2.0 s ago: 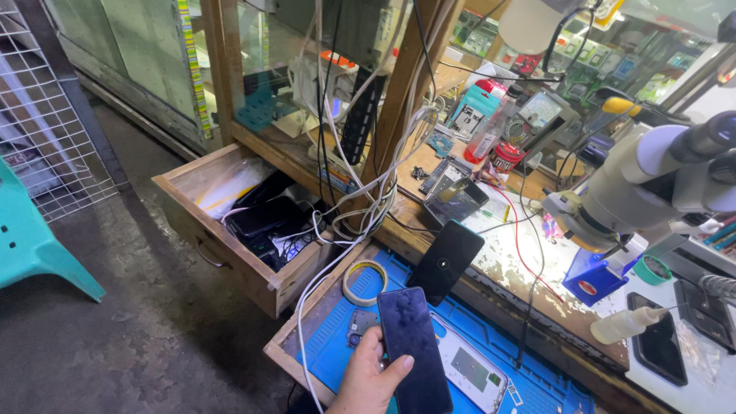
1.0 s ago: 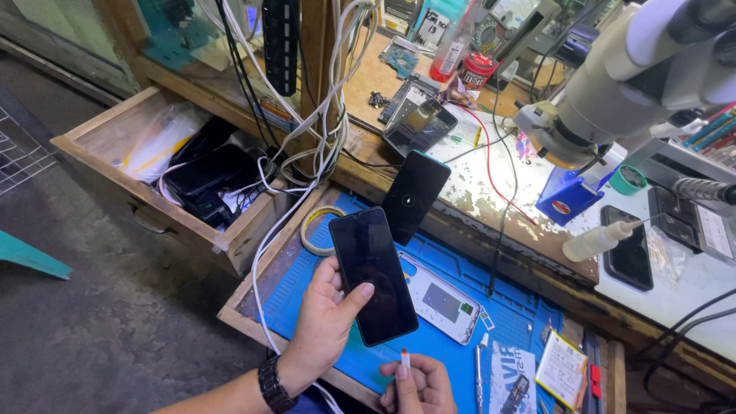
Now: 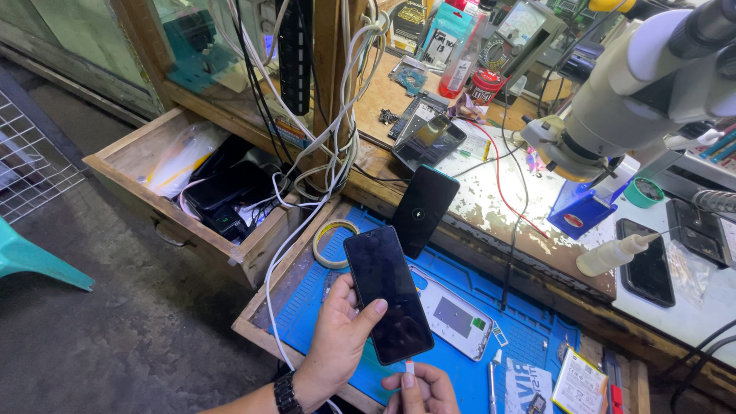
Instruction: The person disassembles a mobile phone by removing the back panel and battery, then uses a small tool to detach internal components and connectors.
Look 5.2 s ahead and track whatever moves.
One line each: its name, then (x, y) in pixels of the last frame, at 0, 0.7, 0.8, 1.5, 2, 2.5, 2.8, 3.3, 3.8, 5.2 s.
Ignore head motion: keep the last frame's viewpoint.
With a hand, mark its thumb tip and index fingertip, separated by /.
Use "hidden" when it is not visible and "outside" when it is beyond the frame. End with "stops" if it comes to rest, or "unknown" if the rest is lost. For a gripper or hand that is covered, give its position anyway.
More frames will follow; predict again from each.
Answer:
black smartphone with open back: (389, 294) (384, 294) (383, 294) (367, 344) (367, 366) (375, 369) (373, 375) (381, 386) (372, 390) (347, 381)
phone battery with orange pull tab: hidden hidden hidden (370, 352) (364, 373) (371, 379) (365, 394) outside outside (410, 403)
left hand: (384, 301)/(379, 273) (379, 302)/(376, 274) (378, 301)/(380, 271) (347, 306)/(414, 324) (355, 337)/(393, 368) (356, 337)/(403, 358) (354, 345)/(398, 366) (361, 372)/(402, 381) (350, 367)/(398, 389) (317, 334)/(381, 354)
right hand: (408, 375)/(410, 369) (411, 385)/(411, 374) (416, 386)/(417, 374) (412, 375)/(416, 354) (395, 363)/(401, 353) (389, 389)/(401, 374) (398, 388)/(399, 392) (400, 404)/(397, 407) (396, 412)/(401, 401) (441, 383)/(454, 374)

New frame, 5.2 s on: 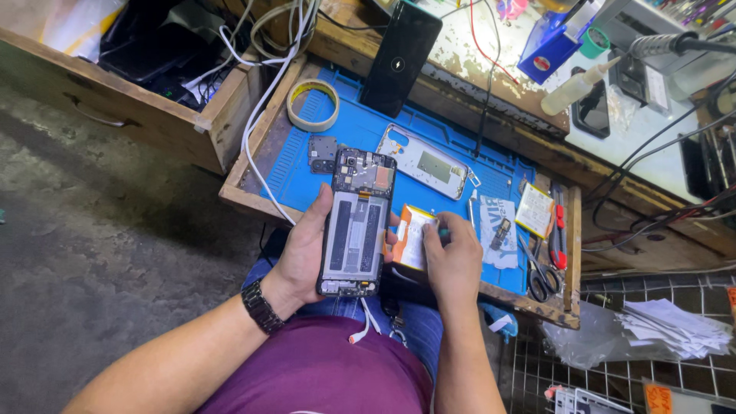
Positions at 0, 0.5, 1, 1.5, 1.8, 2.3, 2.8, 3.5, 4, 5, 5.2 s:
black smartphone with open back: (358, 224) (356, 221) (349, 226) (349, 226) (348, 227) (345, 227) (303, 198) (326, 190) (340, 182) (353, 177) (354, 177)
copper-handled blade tool: (451, 261) (451, 261) (451, 261) (451, 261) (451, 261) (451, 261) (451, 261) (451, 261) (484, 260) (429, 255) (426, 253)
left hand: (321, 185)/(386, 198) (320, 185)/(380, 193) (320, 189)/(373, 212) (323, 196)/(369, 221) (318, 194)/(368, 219) (314, 190)/(366, 218) (267, 173)/(326, 181) (297, 160)/(345, 162) (315, 157)/(361, 162) (332, 152)/(376, 165) (334, 153)/(376, 166)
right hand: (430, 225)/(441, 217) (418, 256)/(422, 244) (366, 290)/(363, 277) (361, 290)/(359, 279) (367, 284)/(367, 272) (350, 307)/(349, 289) (366, 286)/(369, 265) (449, 273)/(448, 261) (486, 254)/(493, 250) (427, 252)/(445, 241) (424, 249)/(441, 237)

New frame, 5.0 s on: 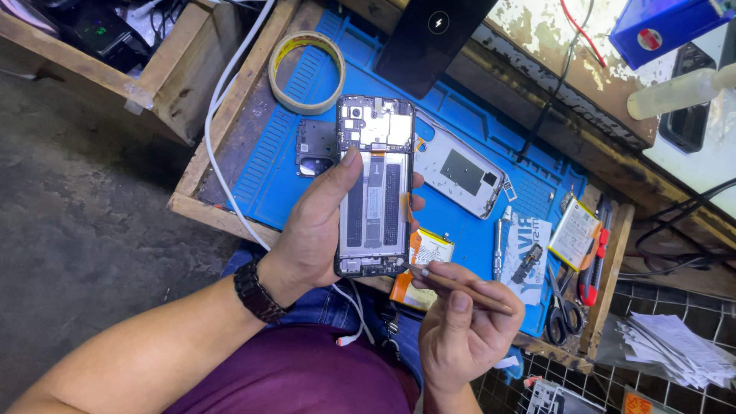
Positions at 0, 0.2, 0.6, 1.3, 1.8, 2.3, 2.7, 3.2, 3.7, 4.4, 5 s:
black smartphone with open back: (375, 187) (377, 186) (375, 187) (383, 189) (385, 191) (398, 180) (395, 176) (388, 176) (390, 175) (389, 175) (395, 180)
copper-handled blade tool: (460, 289) (454, 278) (446, 253) (458, 271) (458, 264) (458, 270) (449, 244) (441, 229) (445, 244) (442, 238) (431, 215)
left hand: (347, 149)/(410, 169) (350, 149)/(411, 169) (351, 150)/(407, 169) (394, 200)/(397, 170) (397, 243)/(383, 161) (401, 242)/(373, 151) (398, 237)/(373, 151) (395, 233)/(375, 154) (396, 234)/(374, 153) (395, 233)/(374, 155) (399, 237)/(386, 162)
right hand: (460, 295)/(486, 283) (456, 288)/(482, 275) (462, 264)/(467, 249) (460, 285)/(482, 272) (463, 286)/(483, 270) (458, 293)/(479, 283) (451, 268)/(469, 258) (459, 247)/(460, 237) (456, 273)/(477, 262) (452, 268)/(471, 256) (450, 237)/(450, 222)

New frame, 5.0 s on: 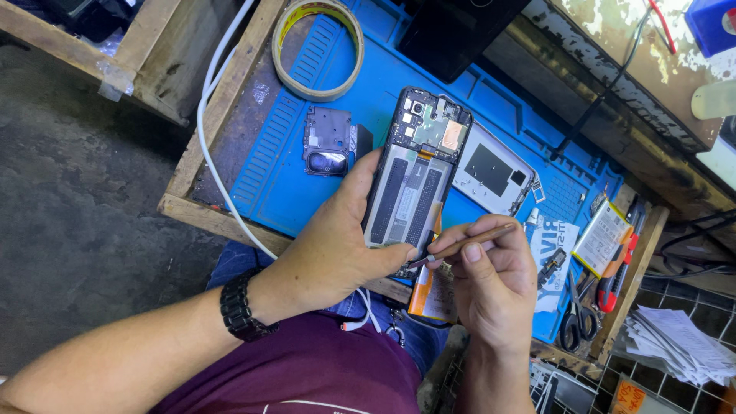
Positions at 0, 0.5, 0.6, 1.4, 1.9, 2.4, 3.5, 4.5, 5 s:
black smartphone with open back: (415, 179) (410, 177) (409, 176) (403, 174) (407, 176) (411, 177) (406, 176) (400, 184) (415, 205)
copper-handled blade tool: (462, 245) (481, 258) (484, 277) (456, 319) (461, 312) (454, 314) (457, 306) (443, 343) (429, 334)
left hand: (414, 249)/(405, 154) (412, 245)/(401, 151) (413, 243)/(395, 148) (408, 246)/(391, 147) (408, 248)/(393, 152) (411, 251)/(386, 151) (409, 232)/(406, 165) (406, 221)/(406, 166) (423, 245)/(424, 191)
right hand: (473, 246)/(473, 227) (493, 262)/(501, 247) (496, 280)/(509, 271) (445, 318)/(473, 317) (457, 315)/(478, 309) (448, 319)/(471, 314) (459, 309)/(479, 304) (439, 350)/(465, 355) (411, 343)/(427, 362)

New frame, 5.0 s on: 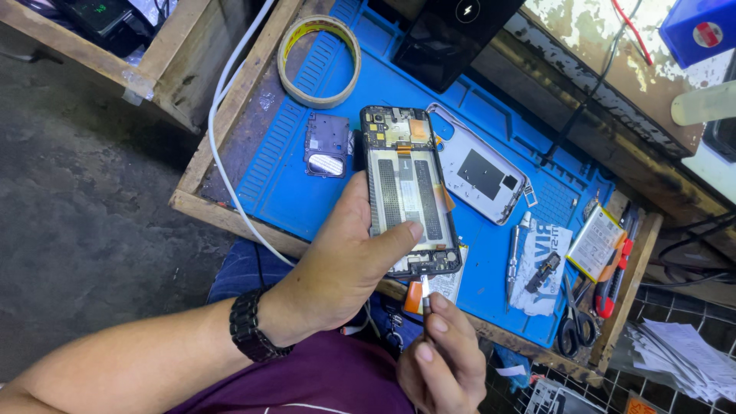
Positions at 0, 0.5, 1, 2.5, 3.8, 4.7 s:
black smartphone with open back: (409, 191) (407, 200) (406, 200) (351, 217) (320, 267) (319, 281)
copper-handled blade tool: (428, 320) (424, 322) (420, 320) (448, 288) (465, 336) (446, 336)
left hand: (417, 226)/(418, 179) (417, 242)/(416, 190) (418, 242)/(415, 194) (400, 311)/(386, 160) (385, 332)/(372, 212) (376, 337)/(362, 225)
right hand: (411, 331)/(425, 343) (404, 340)/(415, 346) (402, 335)/(405, 342) (446, 269)/(427, 242) (440, 320)/(454, 307) (428, 319)/(440, 310)

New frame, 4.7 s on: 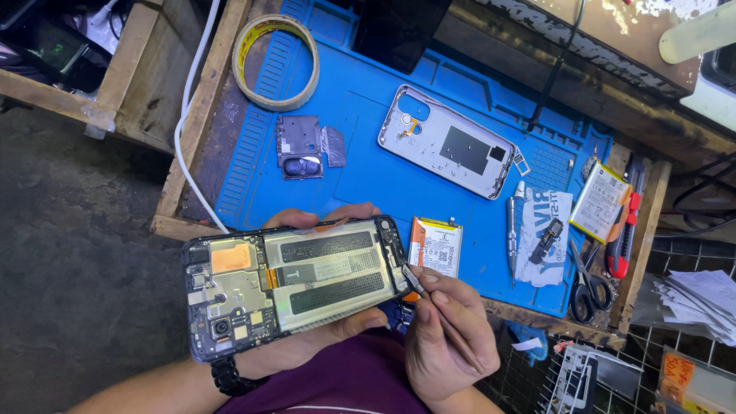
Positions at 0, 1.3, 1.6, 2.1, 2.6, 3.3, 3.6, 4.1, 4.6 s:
black smartphone with open back: (299, 284) (307, 298) (369, 304) (376, 347) (376, 358) (377, 365) stops
copper-handled blade tool: (444, 321) (448, 307) (490, 279) (490, 315) (484, 323) (481, 325) (482, 314) stops
left hand: (361, 333)/(339, 221) (333, 319)/(361, 253) (423, 373)/(378, 273) (361, 367)/(358, 281) (392, 314)/(388, 277) (385, 316)/(375, 307) (389, 317)/(386, 302) (394, 320)/(398, 302) (407, 313)/(403, 293)
right hand: (425, 306)/(436, 295) (433, 301)/(443, 285) (474, 273)/(480, 260) (457, 314)/(464, 296) (452, 324)/(456, 305) (451, 327)/(452, 309) (457, 321)/(460, 302) stops

